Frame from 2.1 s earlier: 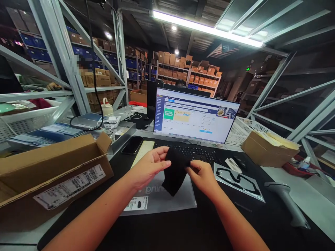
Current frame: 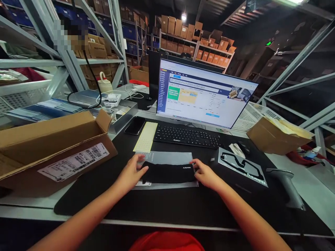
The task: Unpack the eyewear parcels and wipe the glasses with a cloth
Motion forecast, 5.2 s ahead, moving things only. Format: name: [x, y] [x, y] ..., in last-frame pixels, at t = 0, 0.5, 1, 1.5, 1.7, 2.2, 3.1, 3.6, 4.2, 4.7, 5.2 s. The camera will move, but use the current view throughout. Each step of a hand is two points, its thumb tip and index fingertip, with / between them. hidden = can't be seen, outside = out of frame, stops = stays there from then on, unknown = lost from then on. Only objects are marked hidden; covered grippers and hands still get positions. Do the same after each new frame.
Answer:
black fabric headband: [169, 174] [166, 176] [162, 176] [160, 176] [162, 175] [162, 177] [186, 193] [182, 190] [175, 158] [136, 167] [143, 162]
frosted plastic bag: [166, 165] [166, 165] [166, 165] [166, 165] [166, 165] [166, 165] [163, 169] [161, 169] [134, 159] [129, 160] [129, 160]
left hand: [149, 166]/[145, 159] [143, 172]/[146, 166] [138, 165]/[141, 162] [148, 191]/[148, 168] [140, 185]/[133, 164] [150, 199]/[153, 177] [134, 179]/[134, 166] [133, 175]/[135, 166] [119, 181]/[113, 172] [112, 193]/[95, 174] [161, 180]/[163, 164]
right hand: [195, 176]/[189, 164] [189, 175]/[187, 160] [188, 172]/[187, 160] [172, 195]/[172, 174] [189, 182]/[192, 169] [185, 176]/[185, 166] [211, 193]/[213, 182] [209, 186]/[205, 177] [176, 147]/[167, 139] [165, 137]/[161, 127] [236, 175]/[234, 152]

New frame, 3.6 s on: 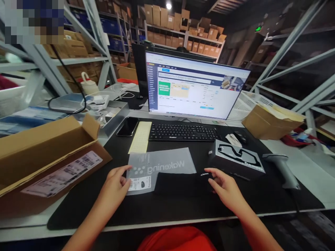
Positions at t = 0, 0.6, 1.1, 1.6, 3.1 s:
black fabric headband: [183, 185] [171, 156] [134, 169] [139, 164] [139, 164]
frosted plastic bag: [160, 168] [130, 161] [125, 162] stops
printed eyewear box lid: [238, 160] [238, 160] [238, 160] [235, 156] [193, 173]
left hand: [132, 178]/[133, 168] [117, 186]/[110, 177] [111, 198]/[90, 181] [160, 179]/[160, 163] [195, 181]/[196, 154]
right hand: [209, 179]/[204, 171] [171, 145]/[160, 137] [160, 135]/[154, 125] [235, 165]/[231, 143] [214, 166]/[208, 166]

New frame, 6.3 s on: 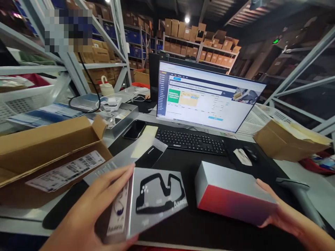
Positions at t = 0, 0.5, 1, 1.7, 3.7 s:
printed eyewear box lid: [149, 201] [167, 161] [172, 156] [171, 152] [171, 152]
silver eyewear box base: [234, 194] [223, 223] [199, 211] [205, 215] [188, 220]
white paper leaflets: hidden [217, 186] [217, 186] [219, 189] [183, 214]
small paper strip: hidden [232, 191] [232, 191] hidden [238, 186]
left hand: [137, 217]/[138, 168] [172, 160]/[173, 133] [177, 159]/[184, 135] [179, 225]/[184, 226] [163, 228]/[173, 235]
right hand: [256, 184]/[240, 187] outside/[240, 207] [248, 216]/[242, 191] [225, 193]/[226, 182] [253, 195]/[252, 197]

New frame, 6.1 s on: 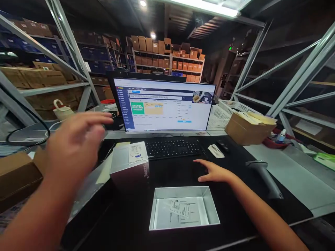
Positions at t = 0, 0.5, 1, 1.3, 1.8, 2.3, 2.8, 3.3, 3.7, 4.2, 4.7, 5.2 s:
silver eyewear box base: [184, 208] [189, 211] [184, 163] [179, 168] stops
white paper leaflets: [178, 211] [186, 204] [182, 167] hidden hidden hidden [185, 177] stops
black zippered glasses case: [182, 172] [190, 165] [214, 147] [189, 175] [184, 173] [191, 169] [208, 190] [187, 210] [187, 211] [189, 203] [193, 202] [199, 200]
grey drawstring pouch: hidden hidden hidden hidden hidden hidden hidden [190, 200] [186, 194] [203, 171] [193, 163] [201, 164]
clear-lens glasses insert: hidden hidden hidden hidden hidden hidden hidden hidden hidden hidden [190, 189] [191, 180]
left hand: [89, 116]/[102, 113] [171, 223]/[175, 228] [177, 178]/[179, 173] [192, 187]/[187, 162] [195, 192]/[181, 167] [199, 183]/[177, 157] [202, 203]/[195, 165] unknown
right hand: [199, 182]/[193, 163] [200, 171]/[201, 158] [219, 156]/[225, 147] [204, 193]/[203, 195] [191, 192]/[191, 193] [214, 204]/[217, 214] [199, 149]/[201, 158] [208, 213]/[196, 206] [198, 209]/[192, 190] [209, 170]/[203, 170] [202, 165]/[199, 170] [207, 164]/[202, 167]

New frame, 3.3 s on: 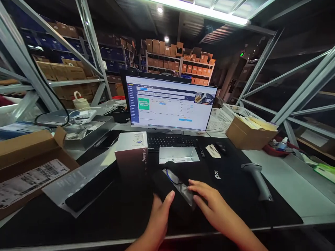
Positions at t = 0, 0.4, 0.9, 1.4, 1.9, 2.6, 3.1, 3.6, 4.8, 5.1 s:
black zippered glasses case: [174, 190] [174, 193] [176, 187] [180, 184] [183, 181] stops
grey drawstring pouch: [179, 185] [177, 183] [194, 162] [186, 154] [192, 156] [215, 166] [221, 167] [233, 173] [177, 152] [176, 158]
clear-lens glasses insert: hidden hidden hidden [180, 176] [182, 170] [176, 164] [186, 176] [183, 174] hidden hidden
right hand: [193, 197]/[184, 191] [186, 196]/[183, 180] [199, 161]/[194, 161] [193, 156]/[191, 162] [198, 156]/[193, 159] [221, 170]/[221, 178] [228, 170]/[226, 178] [239, 175]/[238, 181] [185, 161]/[181, 161] [183, 164]/[176, 155]

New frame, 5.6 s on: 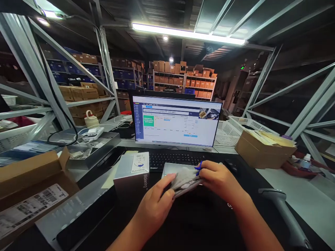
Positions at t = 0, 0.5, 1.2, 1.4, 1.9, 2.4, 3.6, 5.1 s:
printed eyewear box lid: [132, 177] [132, 177] [132, 177] [132, 177] [132, 177] [132, 177] [132, 177] [143, 186]
grey drawstring pouch: [184, 181] [180, 190] [185, 192] [183, 191] [192, 178] [188, 175] [194, 182] [194, 190]
blue mirrored sunglasses: hidden hidden hidden hidden hidden [215, 169] [238, 153] [203, 165]
left hand: [168, 193]/[173, 197] [173, 193]/[173, 188] [177, 212]/[184, 200] [179, 214]/[184, 201] [169, 182]/[173, 175] [171, 180]/[166, 180] [175, 185]/[174, 188] [136, 193]/[133, 178]
right hand: [199, 178]/[200, 184] [195, 186]/[188, 184] [198, 191]/[193, 189] [195, 192]/[189, 189] [204, 173]/[204, 171] [212, 169]/[212, 166] [253, 152]/[249, 148] [218, 159]/[216, 157]

